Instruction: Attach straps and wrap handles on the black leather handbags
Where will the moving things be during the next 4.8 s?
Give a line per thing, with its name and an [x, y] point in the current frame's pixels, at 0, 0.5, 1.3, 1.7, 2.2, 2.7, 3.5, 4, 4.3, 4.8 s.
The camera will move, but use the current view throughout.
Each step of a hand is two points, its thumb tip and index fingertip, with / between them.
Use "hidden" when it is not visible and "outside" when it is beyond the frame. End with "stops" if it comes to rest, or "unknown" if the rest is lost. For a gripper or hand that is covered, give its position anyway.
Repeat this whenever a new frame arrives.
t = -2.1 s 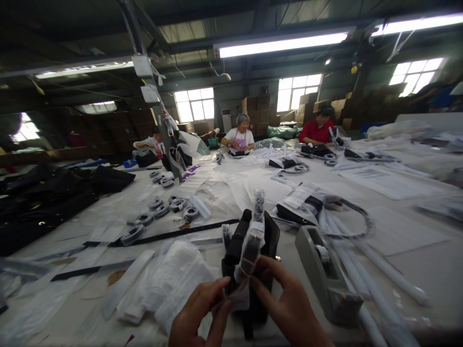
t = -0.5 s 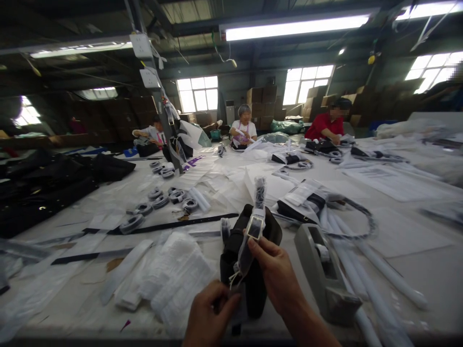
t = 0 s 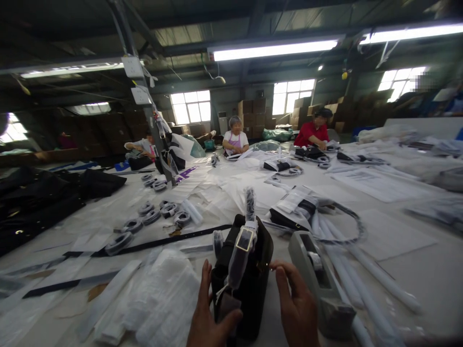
black leather handbag: [242, 272] [242, 267] [243, 265] [241, 267] [239, 266] [240, 272] [239, 274] [238, 281] stops
left hand: [233, 302]/[205, 263] [227, 288]/[210, 262] [208, 309]/[197, 278] [219, 323]/[226, 303] [256, 346]/outside [194, 329]/[191, 313] outside outside outside outside
right hand: [275, 271]/[270, 264] [271, 297]/[268, 286] [234, 320]/[230, 315] [228, 336]/[223, 325] [230, 335]/[228, 335] [234, 327]/[231, 326] [220, 336]/[214, 324] [225, 332]/[221, 324] [222, 325]/[224, 310] [223, 320]/[224, 307]

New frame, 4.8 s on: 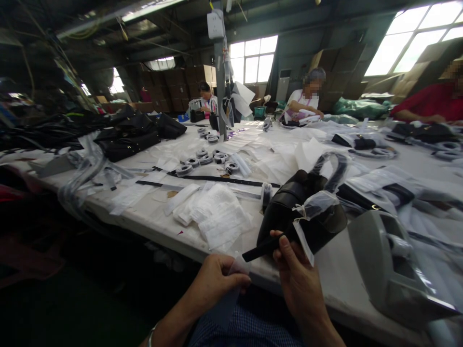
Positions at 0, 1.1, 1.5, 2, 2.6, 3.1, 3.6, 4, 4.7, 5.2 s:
clear plastic strap sleeve: [230, 292] [226, 297] [224, 298] [242, 280] [234, 280] [233, 279] [260, 267] [274, 247] [271, 248] [278, 240]
left hand: [251, 277]/[249, 283] [249, 276]/[245, 280] [249, 275]/[246, 276] [257, 263]/[257, 261] [245, 265]/[241, 261] [243, 262]/[241, 260] [271, 244]/[273, 248] [283, 222]/[283, 226] [275, 231]/[276, 231] [280, 260]/[288, 251]
right hand: [280, 238]/[279, 232] [280, 241]/[277, 235] [281, 241]/[277, 236] [258, 252]/[261, 243] [287, 238]/[273, 235] [281, 239]/[272, 234] [289, 246]/[274, 243] [290, 238]/[279, 236] [281, 227]/[278, 238] [283, 226]/[282, 246]

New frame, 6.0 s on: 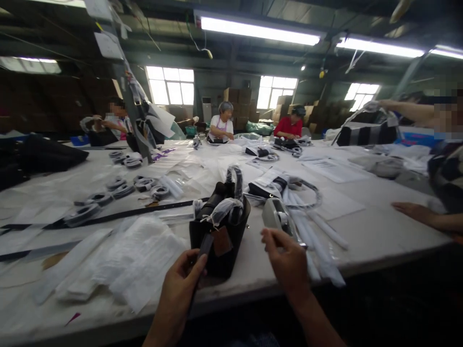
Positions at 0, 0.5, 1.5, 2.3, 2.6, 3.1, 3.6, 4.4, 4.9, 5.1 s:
clear plastic strap sleeve: [202, 258] [203, 260] [203, 260] [204, 261] [200, 267] [203, 261] [199, 268] [206, 258] [204, 266] [218, 265]
piece of clear tape: hidden [295, 229] [266, 275] [214, 251] [207, 254] [208, 256] [202, 261] hidden hidden hidden
left hand: [209, 254]/[205, 253] [210, 256]/[205, 254] [208, 256]/[207, 251] [201, 257]/[207, 259] [200, 254]/[205, 264] [204, 256]/[208, 270] [200, 260]/[208, 269] [205, 259]/[211, 272] [195, 259]/[207, 270] [173, 254]/[189, 256]
right hand: [264, 231]/[261, 233] [298, 230]/[293, 233] [270, 273]/[269, 273] [213, 256]/[214, 252] [208, 253]/[207, 255] [208, 253]/[206, 261] [206, 274]/[194, 256] [237, 187]/[243, 191] [236, 208]/[238, 210] [239, 202]/[240, 206]

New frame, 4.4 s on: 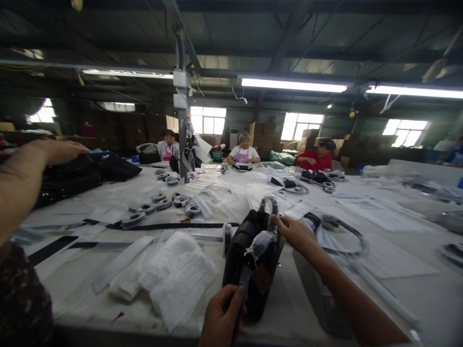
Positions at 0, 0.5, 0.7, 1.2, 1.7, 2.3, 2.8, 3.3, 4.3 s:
black leather handbag: [253, 260] [252, 262] [256, 263] [252, 247] [245, 253] [241, 247] [250, 254] stops
clear plastic strap sleeve: [242, 286] [240, 294] [248, 300] hidden hidden hidden hidden hidden hidden
clear plastic strap sleeve: hidden hidden hidden hidden hidden hidden [197, 277] [226, 301] [208, 308]
left hand: [244, 286]/[245, 304] [234, 284]/[241, 301] [216, 273]/[226, 280] [219, 275]/[218, 259] [251, 292]/[251, 311] [205, 280]/[208, 281] [200, 279]/[201, 276] [233, 300]/[233, 303] [217, 304]/[209, 293]
right hand: [272, 218]/[275, 223] [268, 240]/[270, 242] [272, 234]/[273, 238] unknown

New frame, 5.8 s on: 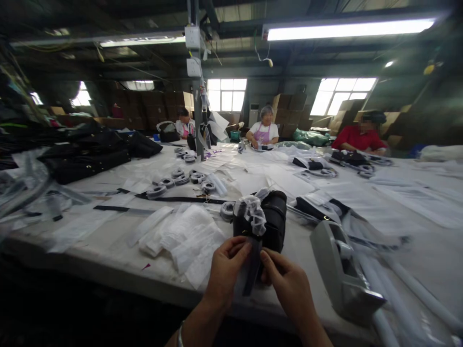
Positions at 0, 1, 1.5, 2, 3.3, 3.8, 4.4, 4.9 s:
clear plastic strap sleeve: [252, 266] [244, 253] [247, 263] [245, 259] [246, 258] [245, 263] stops
piece of clear tape: hidden hidden hidden hidden [371, 304] [281, 283] [257, 258] [253, 257]
left hand: [252, 244]/[249, 240] [242, 257]/[249, 253] [247, 292]/[256, 276] [252, 258]/[249, 257] [254, 263]/[243, 255] [255, 262]/[249, 256] [251, 263]/[250, 261] [249, 258]/[248, 273]
right hand: [260, 252]/[256, 252] [248, 240]/[249, 262] [251, 240]/[259, 267] [255, 239]/[258, 263] [372, 303]/[363, 303] [286, 281]/[282, 292] [258, 256]/[254, 267] [250, 253]/[247, 257]

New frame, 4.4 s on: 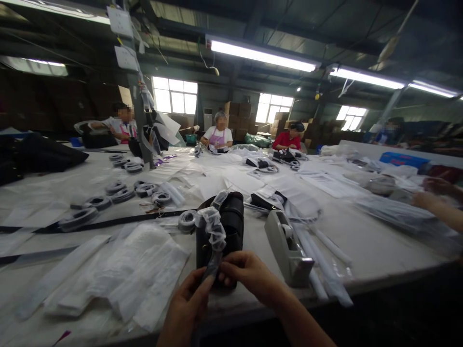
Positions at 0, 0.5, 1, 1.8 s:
left hand: [213, 273]/[213, 270] [210, 268]/[211, 285] [211, 270]/[212, 287] [208, 275]/[215, 289]
right hand: [218, 263]/[217, 275] [211, 263]/[210, 267] [213, 263]/[207, 272] [219, 261]/[199, 273]

